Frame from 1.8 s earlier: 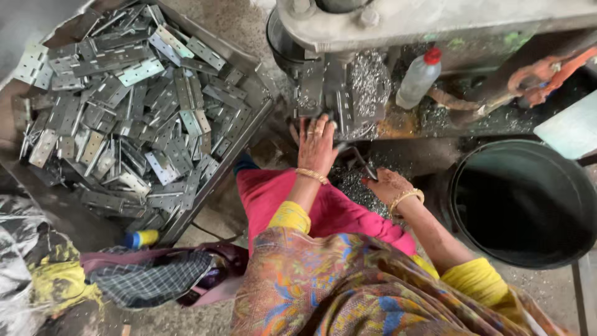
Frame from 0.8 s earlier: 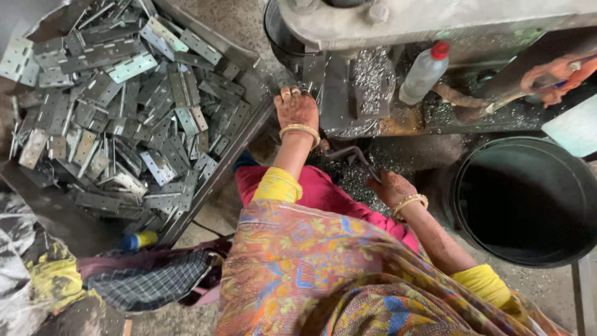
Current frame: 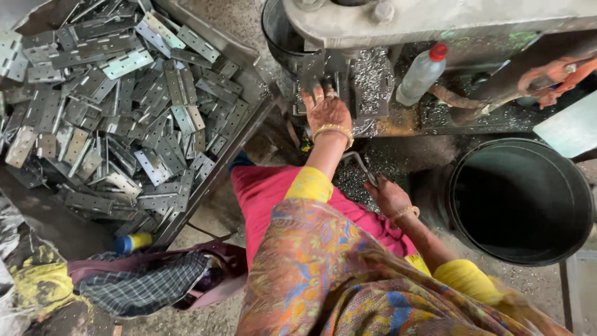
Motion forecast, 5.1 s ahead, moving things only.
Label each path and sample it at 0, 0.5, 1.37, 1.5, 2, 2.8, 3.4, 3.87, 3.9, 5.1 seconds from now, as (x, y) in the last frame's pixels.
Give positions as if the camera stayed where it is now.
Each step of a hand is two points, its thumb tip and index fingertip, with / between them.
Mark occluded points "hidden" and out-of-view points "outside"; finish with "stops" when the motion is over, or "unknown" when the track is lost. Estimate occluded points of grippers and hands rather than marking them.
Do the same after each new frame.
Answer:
steel hinge: (334, 84) (335, 88) (336, 85) (332, 81) (335, 79) (330, 66) (330, 66) hidden hidden hidden
steel hinge: hidden hidden hidden hidden hidden (177, 123) (290, 114) (327, 88) (327, 86) (337, 71)
left hand: (338, 106)/(334, 97) (329, 113)/(327, 104) (332, 106)/(330, 98) (330, 104)/(327, 93) (337, 97)/(331, 86) (223, 133)/(205, 122) (321, 127)/(325, 120) (332, 111)/(327, 100) (330, 108)/(325, 97) (334, 88)/(331, 76)
right hand: (365, 184)/(377, 186) (364, 185)/(374, 187) (364, 186)/(377, 189) (363, 193)/(375, 194) (364, 197)/(370, 199) (366, 194)/(378, 193) (362, 187)/(373, 188) (366, 189)/(378, 192) stops

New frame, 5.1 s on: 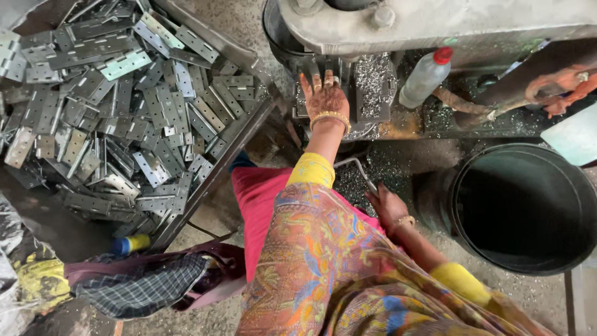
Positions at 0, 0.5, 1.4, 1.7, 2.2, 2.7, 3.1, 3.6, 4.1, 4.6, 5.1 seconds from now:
bent metal lever handle: (362, 172) (360, 161) (363, 169) (359, 164) (366, 167) (361, 164) (390, 159) (390, 159) (390, 159) (390, 159) (353, 166)
steel hinge: (336, 73) (342, 116) (337, 94) (333, 78) (339, 75) (334, 66) stops
left hand: (335, 88)/(332, 75) (337, 125)/(339, 116) (333, 113)/(330, 105) (334, 102)/(331, 89) (334, 103)/(333, 89) (335, 92)/(333, 73) (341, 178)/(334, 158) (342, 166)/(340, 147) (341, 182)/(337, 164) (282, 146)/(268, 130) (207, 122)/(191, 111)
right hand: (364, 191)/(375, 193) (360, 181)/(376, 183) (363, 189)/(376, 191) (364, 187)/(376, 190) (365, 188)/(377, 190) (364, 184)/(377, 184) (436, 129)/(446, 109) (367, 84)/(377, 50) (320, 53)/(327, 5) (366, 149)/(374, 111) (370, 193)/(377, 171)

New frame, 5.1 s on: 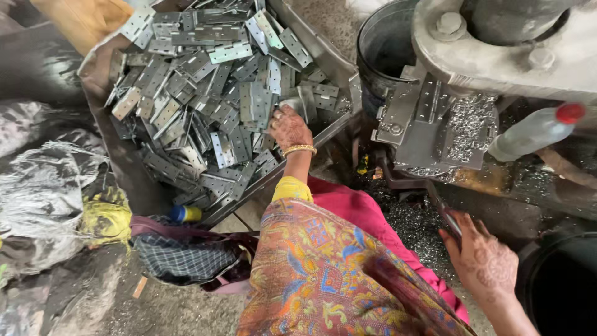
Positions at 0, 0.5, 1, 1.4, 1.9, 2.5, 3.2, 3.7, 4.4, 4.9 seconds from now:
bent metal lever handle: (437, 201) (439, 210) (444, 211) (443, 211) (439, 209) (440, 206) (431, 213) (433, 210) (443, 204) (435, 215)
steel hinge: hidden (294, 110) (311, 120) (444, 141) (447, 120) (453, 112) (444, 111) (445, 105) (447, 114) (442, 127)
brownish steel hinge: (300, 103) (333, 108) stops
left hand: (293, 120)/(282, 107) (298, 126)/(293, 112) (313, 120)/(314, 110) (436, 159)/(434, 134) (429, 144)/(426, 133) (422, 140)/(422, 131) (424, 131)/(424, 119) (428, 126)/(427, 112) (436, 139)/(430, 128) (418, 145)/(417, 132)
right hand: (443, 233)/(456, 214) (440, 245)/(450, 217) (445, 244)/(457, 218) (448, 243)/(462, 221) (440, 239)/(455, 226) (438, 234)/(447, 232) (429, 238)/(440, 238) (431, 237)/(445, 240) (435, 223)/(453, 210) (430, 239)/(443, 240)

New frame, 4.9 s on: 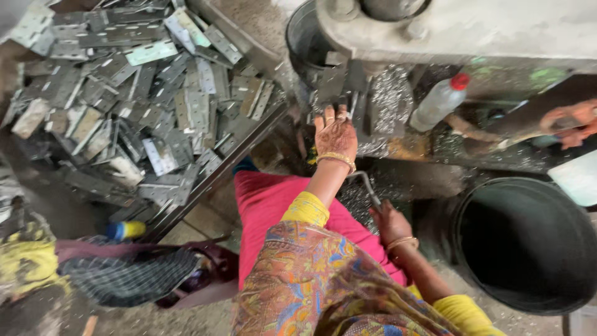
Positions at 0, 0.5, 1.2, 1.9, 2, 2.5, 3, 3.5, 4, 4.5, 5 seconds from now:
bent metal lever handle: (368, 186) (363, 183) (365, 187) (374, 175) (377, 177) (366, 168) (366, 175) (364, 174) (361, 184) (361, 183) (365, 175)
steel hinge: (351, 101) (345, 96) (340, 87) (347, 82) (347, 82) (347, 82) hidden hidden hidden hidden hidden
brownish steel hinge: (257, 98) (257, 98) (257, 98) (258, 98) (264, 99) (343, 125) (346, 100) (348, 93) (345, 92) (345, 80) (355, 85)
left hand: (344, 124)/(342, 112) (342, 119)/(340, 112) (342, 108)/(340, 91) (261, 119)/(247, 105) (266, 120)/(250, 107) (348, 141)/(344, 130) (345, 126)/(342, 114) (345, 118)/(343, 106) (341, 113)/(340, 101) (343, 106)/(342, 94) (363, 117)/(362, 107)
right hand: (370, 208)/(381, 207) (367, 203)/(379, 205) (363, 208)/(374, 206) (393, 169)/(398, 169) (393, 169)/(397, 170) (372, 181)/(384, 167) (370, 192)/(381, 196) (368, 198)/(377, 202) (363, 204)/(374, 213) (366, 204)/(369, 208) (366, 196)/(379, 198)

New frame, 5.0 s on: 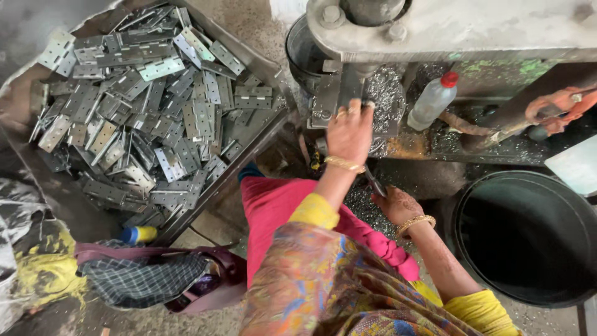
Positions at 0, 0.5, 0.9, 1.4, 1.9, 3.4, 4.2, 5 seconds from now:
bent metal lever handle: (369, 176) (368, 176) (370, 180) (370, 187) (373, 191) (376, 168) (375, 171) (375, 183)
brownish steel hinge: (353, 90) (347, 107) (348, 103) (348, 92) (349, 91) (356, 74) (356, 74) hidden
grey steel hinge: (253, 97) (253, 97) (253, 97) (253, 97) (253, 97) (242, 91) (314, 97) (348, 100)
left hand: (363, 120)/(362, 111) (347, 127)/(342, 117) (344, 125)/(343, 119) (346, 118)/(345, 109) (352, 108)/(348, 92) (258, 120)/(245, 107) (311, 125)/(310, 116) (346, 121)/(344, 112)
right hand: (372, 196)/(385, 199) (371, 196)/(386, 197) (376, 205)/(389, 209) (373, 208)/(385, 212) (375, 209)/(385, 215) (382, 196)/(396, 179) (382, 196)/(395, 182) (377, 204)/(390, 206)

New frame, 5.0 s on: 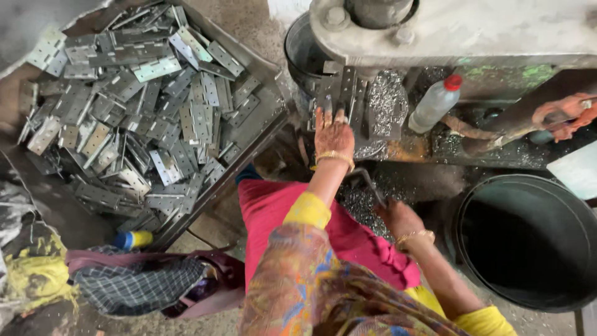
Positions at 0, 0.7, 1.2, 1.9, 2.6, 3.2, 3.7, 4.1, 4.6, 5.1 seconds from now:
grey steel hinge: (347, 103) (351, 94) (346, 93) (346, 110) (349, 106) (351, 107) (349, 92) (355, 86) stops
steel hinge: hidden hidden hidden hidden hidden hidden hidden hidden (219, 126) (345, 118)
left hand: (343, 122)/(341, 113) (346, 112)/(345, 103) (349, 114)/(344, 102) (347, 137)/(345, 127) (344, 128)/(343, 120) (348, 121)/(346, 117) (348, 118)/(345, 109) (296, 124)/(289, 107) (222, 141)/(221, 140) (335, 124)/(335, 107)
right hand: (374, 206)/(386, 208) (372, 208)/(383, 212) (372, 208)/(385, 209) (370, 199)/(384, 193) (374, 208)/(387, 210) (374, 213)/(384, 216) (377, 209)/(387, 211) (385, 216)/(395, 217) (377, 214)/(391, 219) (376, 212)/(388, 215)

